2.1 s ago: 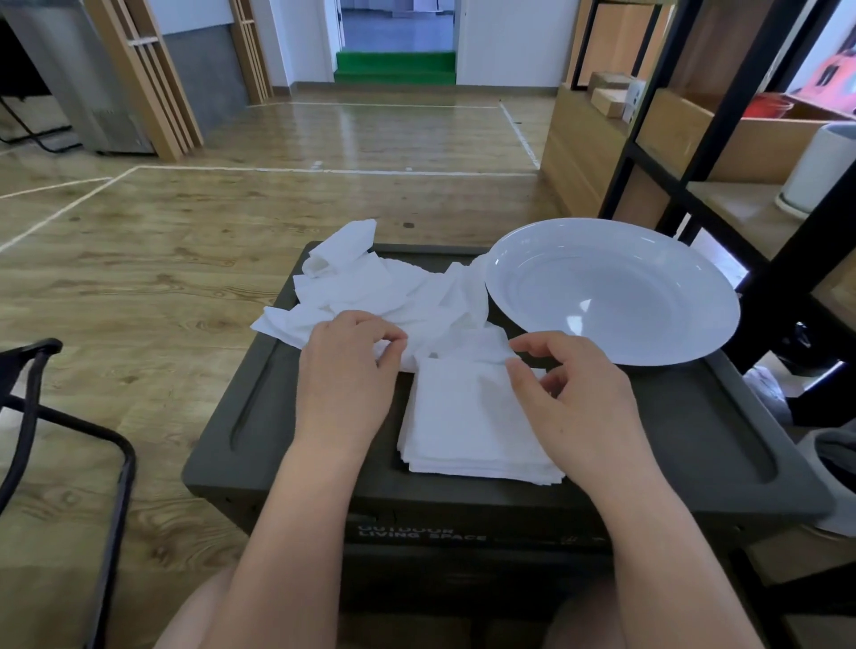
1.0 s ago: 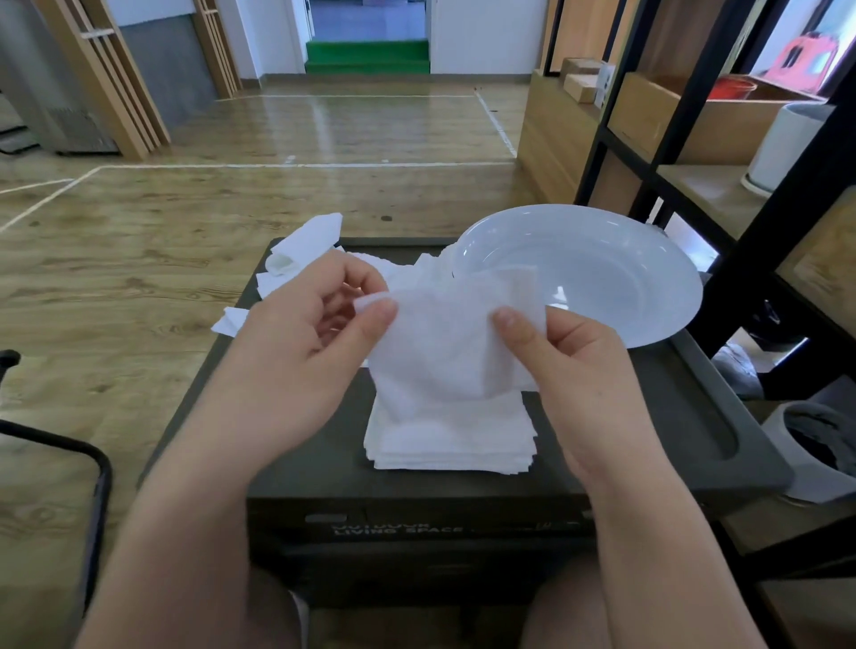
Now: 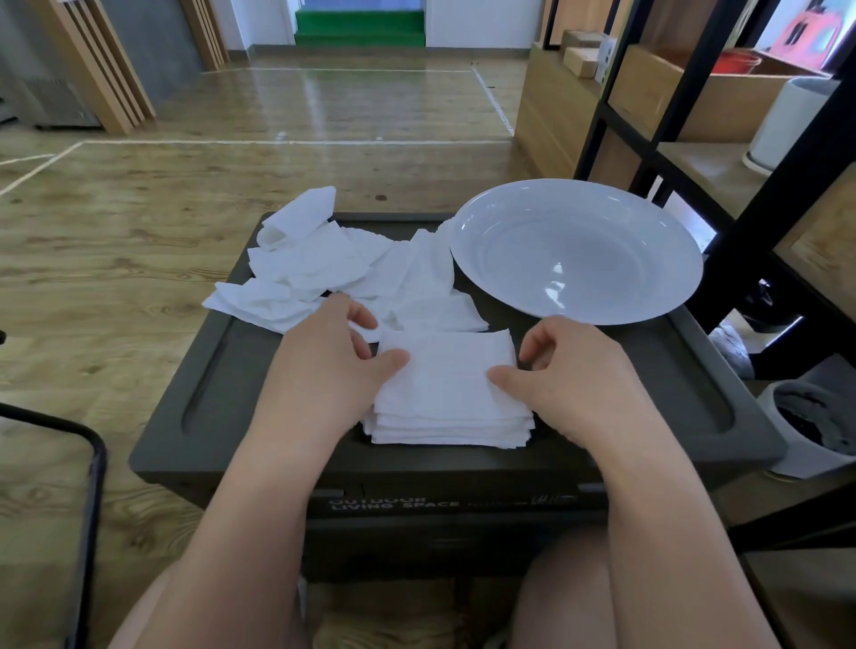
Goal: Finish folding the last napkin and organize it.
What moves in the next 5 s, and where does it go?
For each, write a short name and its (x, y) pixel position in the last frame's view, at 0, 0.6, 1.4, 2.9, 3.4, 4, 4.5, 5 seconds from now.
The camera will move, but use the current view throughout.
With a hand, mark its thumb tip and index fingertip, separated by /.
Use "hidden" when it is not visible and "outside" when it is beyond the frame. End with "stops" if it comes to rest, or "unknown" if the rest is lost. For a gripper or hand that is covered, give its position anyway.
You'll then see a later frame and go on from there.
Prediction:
white paper napkin: (439, 314) (439, 314) (457, 262) (447, 363) (450, 373) (439, 412) stops
white paper napkin: (262, 305) (262, 305) (262, 305) (262, 305) (262, 305) (278, 306) (300, 299) (368, 275)
left hand: (403, 342)/(380, 322) (448, 428)/(447, 359) (397, 258)/(403, 273) (400, 312)/(377, 350) (453, 387)/(445, 326) (310, 315)/(290, 284) (291, 267)/(309, 262) (376, 277)/(390, 269)
right hand: (501, 360)/(522, 355) (443, 395)/(447, 337) (491, 311)/(521, 226) (491, 331)/(524, 367) (461, 351)/(473, 328) (447, 383)/(464, 338) (481, 319)/(488, 293) (422, 317)/(418, 303)

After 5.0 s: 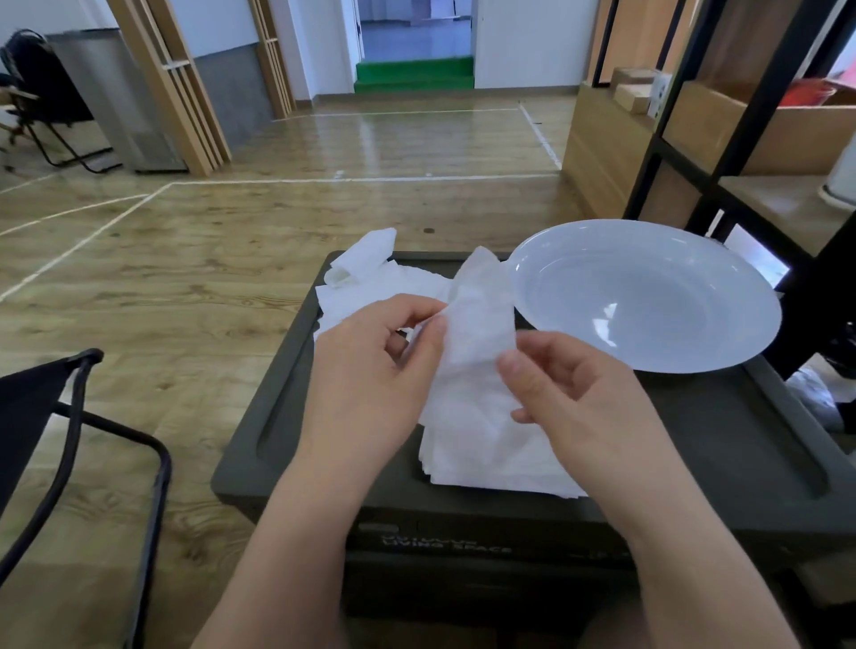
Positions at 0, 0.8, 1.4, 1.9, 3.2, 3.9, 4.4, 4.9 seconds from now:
white paper napkin: (475, 348) (518, 330) (509, 371) (525, 359) (512, 416) (497, 429) (497, 422) (497, 422)
white paper napkin: (463, 352) (463, 352) (463, 352) (463, 352) (463, 352) (463, 352) (463, 352) (462, 321)
left hand: (444, 322)/(458, 316) (450, 327)/(438, 253) (453, 336)/(448, 268) (454, 336)/(458, 314) (446, 352)/(450, 375) (504, 453)/(507, 390) (439, 382)/(446, 356) (414, 331)/(416, 337)
right hand: (493, 366)/(485, 350) (554, 347)/(521, 333) (556, 337)/(541, 341) (586, 321)/(601, 324) (565, 361)/(556, 384) (496, 434)/(489, 378) (504, 446)/(496, 374) (518, 385)/(520, 342)

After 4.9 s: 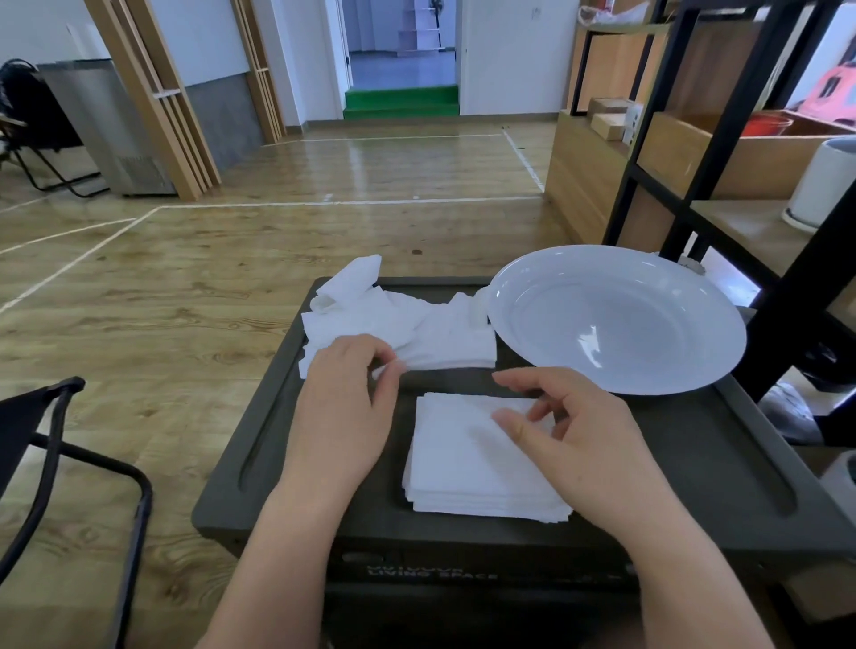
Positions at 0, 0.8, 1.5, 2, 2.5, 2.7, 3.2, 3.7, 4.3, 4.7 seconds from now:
white paper napkin: (441, 348) (507, 419) (501, 433) (484, 441) (482, 440) (493, 443) (486, 454) stops
white paper napkin: (331, 361) (331, 361) (331, 361) (331, 361) (331, 361) (331, 361) (331, 361) (331, 361) (435, 346) (526, 354)
left hand: (395, 359)/(397, 365) (547, 482)/(520, 365) (427, 421)/(505, 382) (396, 451)/(494, 392) (397, 389)/(401, 419) (415, 407)/(417, 444) (477, 460)/(482, 403) (373, 387)/(366, 357) (406, 374)/(411, 377) (419, 352)/(431, 305)
right hand: (496, 412)/(496, 369) (526, 369)/(539, 329) (521, 412)/(514, 380) (522, 437)/(502, 421) (528, 405)/(531, 372) (538, 411)/(544, 363) (500, 439)/(492, 401) (524, 421)/(519, 405) (511, 415)/(509, 367) (527, 360)/(526, 372)

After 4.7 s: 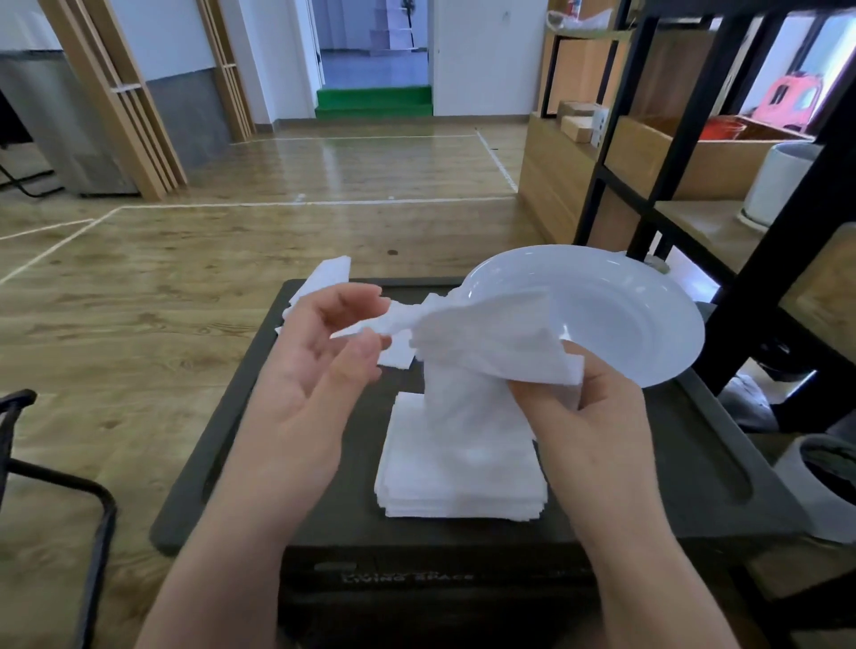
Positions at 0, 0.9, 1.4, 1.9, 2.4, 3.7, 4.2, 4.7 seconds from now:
white paper napkin: (492, 355) (489, 415) (461, 418) (457, 446) (457, 450) (463, 455) (463, 455) hidden
white paper napkin: hidden hidden (329, 333) (329, 333) (329, 333) (341, 322) (425, 376) (459, 416)
left hand: (383, 355)/(396, 307) (440, 376)/(441, 357) (417, 364)/(420, 391) (405, 394)/(396, 407) (434, 462)/(443, 400) (337, 370)/(348, 355) (394, 363)/(384, 297) (403, 374)/(396, 359)
right hand: (494, 360)/(494, 372) (512, 373)/(482, 350) (507, 368)/(486, 376) (500, 390)/(508, 399) (477, 443)/(469, 404) (540, 369)/(529, 362) (488, 388)/(477, 341) (501, 392)/(518, 438)

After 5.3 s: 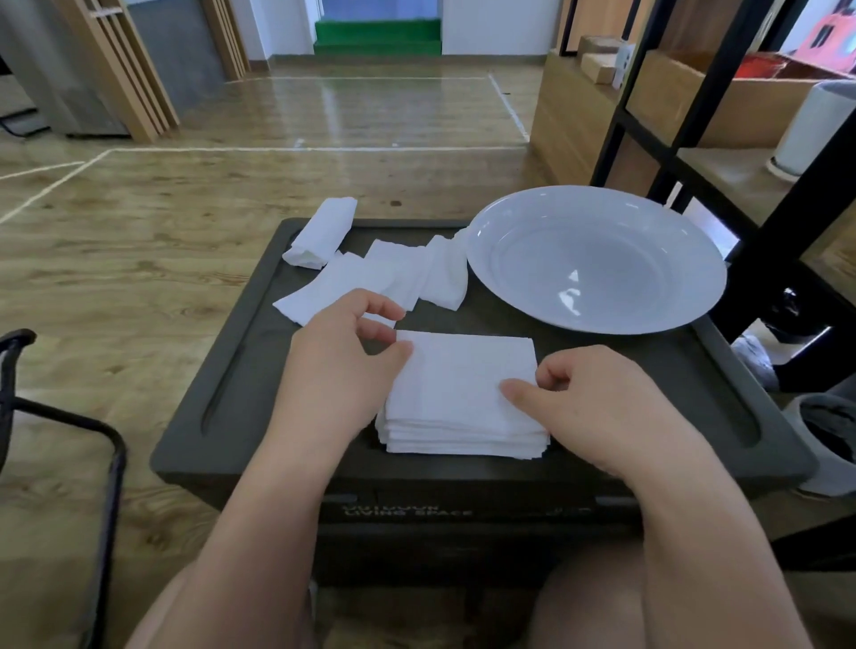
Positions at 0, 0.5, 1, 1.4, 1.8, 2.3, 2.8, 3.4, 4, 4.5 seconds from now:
white paper napkin: (328, 288) (328, 288) (342, 282) (350, 257) (470, 311) (452, 369) (463, 370) stops
white paper napkin: hidden hidden hidden hidden hidden (359, 281) (359, 281) (359, 281) (368, 246) (499, 314)
left hand: (406, 337)/(398, 316) (426, 373)/(420, 351) (327, 312)/(315, 289) (315, 274)/(332, 270) (423, 316)/(436, 270) (401, 314)/(395, 361) (410, 337)/(392, 341) (414, 340)/(407, 320) (340, 263)/(355, 262) (461, 299)/(465, 285)
right hand: (507, 375)/(565, 405) (484, 368)/(485, 345) (470, 346)/(473, 323) (494, 323)/(491, 299) (489, 300)/(479, 279) (514, 321)/(499, 337) (506, 320)/(513, 313) (491, 385)/(493, 354) (526, 303)/(526, 282) (513, 306)/(499, 308)

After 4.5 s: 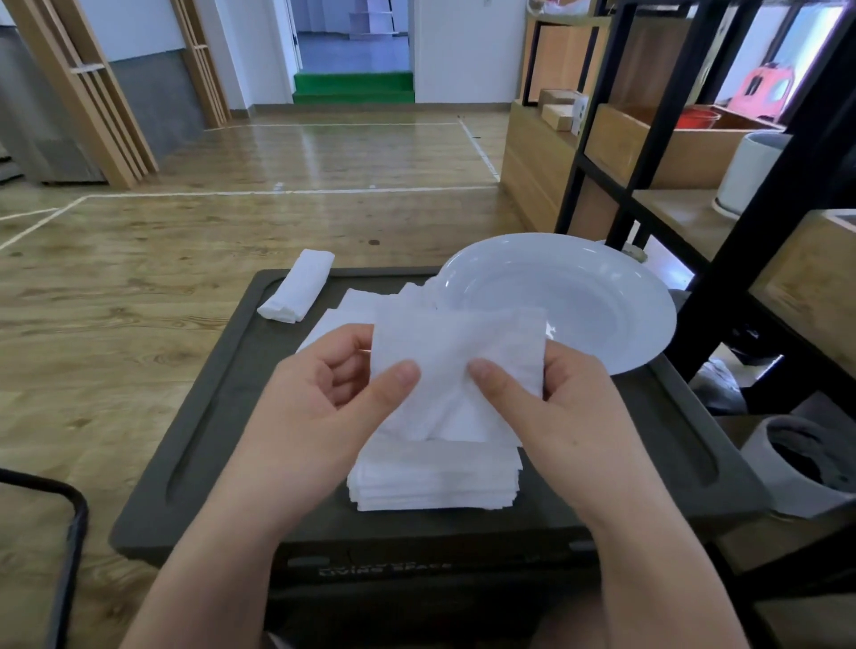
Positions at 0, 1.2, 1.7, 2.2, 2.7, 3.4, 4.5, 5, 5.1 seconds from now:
white paper napkin: (457, 375) (425, 435) (429, 430) (429, 430) hidden hidden hidden hidden hidden
white paper napkin: hidden (330, 348) (330, 348) (401, 331) (436, 405) (427, 428) (436, 427) stops
white paper napkin: hidden (361, 317) (361, 317) (361, 317) (361, 317) (361, 317) (368, 320) (389, 318) (428, 389)
left hand: (420, 363)/(425, 348) (408, 469)/(407, 405) (336, 386)/(316, 360) (315, 337)/(322, 334) (343, 368)/(381, 362) (376, 386)/(403, 363) (371, 349)/(353, 337) (328, 351)/(337, 349) (331, 380)/(350, 371)
right hand: (472, 364)/(460, 365) (461, 447)/(459, 413) (476, 415)/(476, 392) (509, 354)/(493, 338) (479, 394)/(460, 364) (466, 411)/(443, 379) (478, 373)/(487, 354) (495, 345)/(503, 320) (514, 332)/(515, 297)

